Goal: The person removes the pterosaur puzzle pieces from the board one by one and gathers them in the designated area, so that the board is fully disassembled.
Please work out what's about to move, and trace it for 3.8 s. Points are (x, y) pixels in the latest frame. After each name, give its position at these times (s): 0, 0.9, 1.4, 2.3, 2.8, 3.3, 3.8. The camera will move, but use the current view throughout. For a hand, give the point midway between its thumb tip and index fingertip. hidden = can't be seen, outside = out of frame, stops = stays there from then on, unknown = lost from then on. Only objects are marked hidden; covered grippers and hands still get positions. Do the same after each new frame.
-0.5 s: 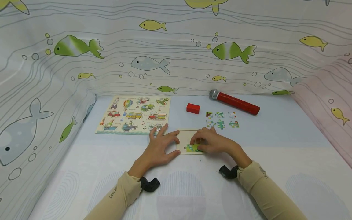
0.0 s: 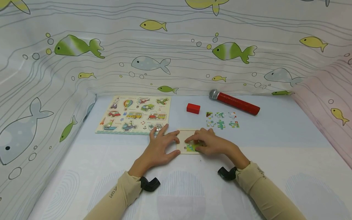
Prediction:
light green puzzle edge piece: (190, 147) (191, 148) (191, 147) (211, 139) (221, 134) stops
right hand: (188, 147) (187, 148) (187, 148) (211, 132) (219, 133) (218, 136) (218, 136)

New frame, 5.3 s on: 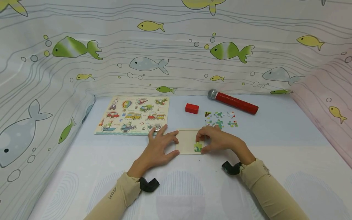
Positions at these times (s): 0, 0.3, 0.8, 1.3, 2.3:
green puzzle corner piece: (198, 147) (198, 147) (198, 146) (211, 133) (236, 135)
right hand: (196, 148) (197, 146) (196, 143) (210, 132) (234, 132)

